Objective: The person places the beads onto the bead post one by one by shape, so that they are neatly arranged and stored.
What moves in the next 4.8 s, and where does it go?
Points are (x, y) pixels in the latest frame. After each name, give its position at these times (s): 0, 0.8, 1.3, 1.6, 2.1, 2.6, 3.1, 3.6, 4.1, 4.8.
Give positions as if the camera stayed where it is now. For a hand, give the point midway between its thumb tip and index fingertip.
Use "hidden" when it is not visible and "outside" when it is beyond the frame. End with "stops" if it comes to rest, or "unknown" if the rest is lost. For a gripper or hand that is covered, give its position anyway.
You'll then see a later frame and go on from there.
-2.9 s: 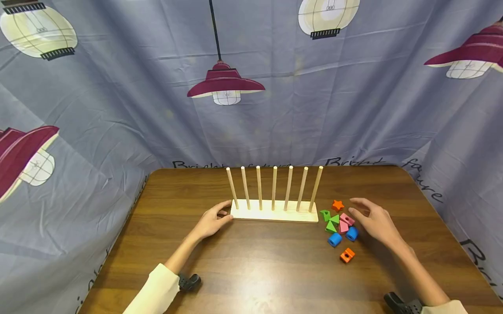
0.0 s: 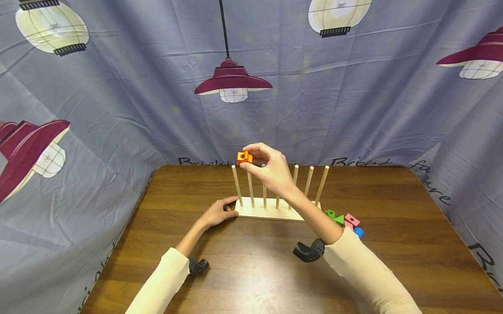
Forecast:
orange star bead: (244, 159) (233, 165) (236, 177) (240, 197) (242, 203) stops
orange star bead: (352, 256) (352, 256) (352, 256) (352, 256) (352, 256) (352, 256) (352, 256) (352, 256) (351, 253) (321, 209)
right hand: (247, 159) (234, 165) (240, 177) (243, 196) (246, 201) (272, 207) (341, 228) (355, 256) (357, 256) (325, 212)

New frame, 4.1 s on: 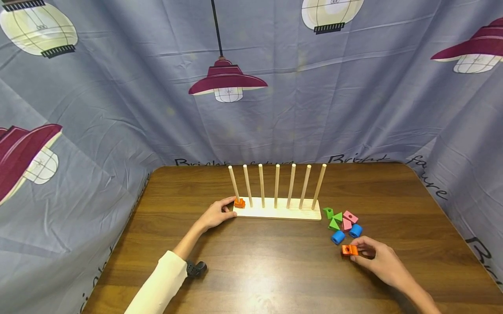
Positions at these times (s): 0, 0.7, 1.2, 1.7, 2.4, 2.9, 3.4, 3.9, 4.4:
orange star bead: (350, 250) (318, 208) (278, 182) (244, 165) (229, 165) (231, 173) (237, 195) stops
right hand: (355, 253) (322, 211) (281, 184) (244, 166) (230, 166) (234, 172) (240, 195) (245, 200) (272, 211)

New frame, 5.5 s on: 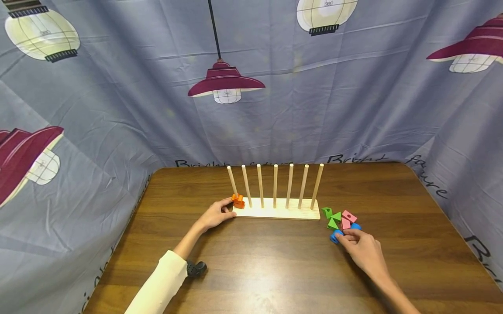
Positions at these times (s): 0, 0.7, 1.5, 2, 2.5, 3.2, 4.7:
blue cylinder bead: (336, 236) (336, 238) (300, 195) (257, 163) (241, 159) (243, 169) (250, 203)
right hand: (344, 234) (342, 238) (304, 197) (261, 165) (245, 161) (247, 171) (259, 202)

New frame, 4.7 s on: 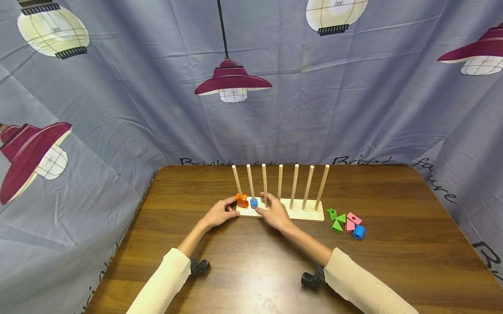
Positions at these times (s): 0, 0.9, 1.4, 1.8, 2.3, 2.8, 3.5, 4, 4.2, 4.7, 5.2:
blue cylinder bead: (358, 233) (358, 233) (359, 229) (360, 230) (358, 210) (308, 187) (250, 160) (247, 160) (248, 166) (251, 188) (254, 198)
right hand: (263, 202) (358, 221) (365, 231) (366, 231) (363, 211) (312, 188) (254, 161) (250, 162) (251, 167) (255, 188) (258, 199)

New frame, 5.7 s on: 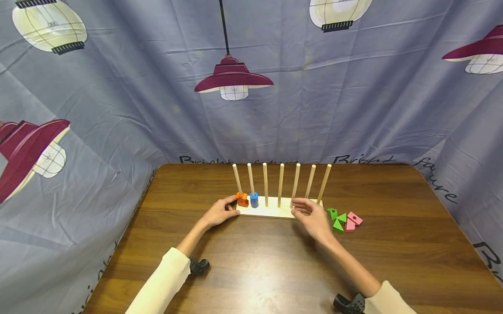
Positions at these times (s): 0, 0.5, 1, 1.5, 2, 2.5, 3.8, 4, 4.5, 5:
pink trapezoid bead: (355, 218) (355, 218) (355, 218) (354, 215) (357, 201) (342, 185) (265, 163) (265, 170) (267, 201) (267, 204)
right hand: (297, 207) (364, 218) (361, 219) (356, 216) (359, 201) (346, 187) (269, 164) (271, 170) (272, 200) (285, 201)

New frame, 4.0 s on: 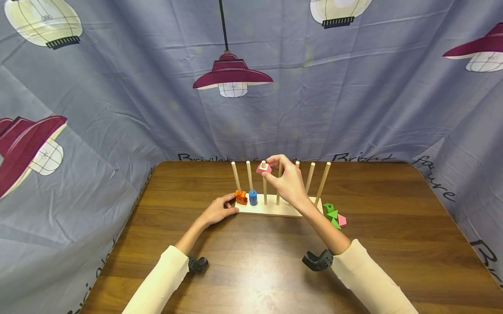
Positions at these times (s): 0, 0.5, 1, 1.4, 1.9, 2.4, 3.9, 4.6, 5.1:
pink trapezoid bead: (264, 168) (265, 199) stops
pink trapezoid bead: (342, 221) (342, 221) (342, 221) (342, 220) (341, 220) (343, 218) (292, 168) (263, 160) (265, 171)
right hand: (270, 168) (271, 198) (283, 199) (331, 200) (351, 217) (347, 219) (295, 167) (267, 159) (269, 169)

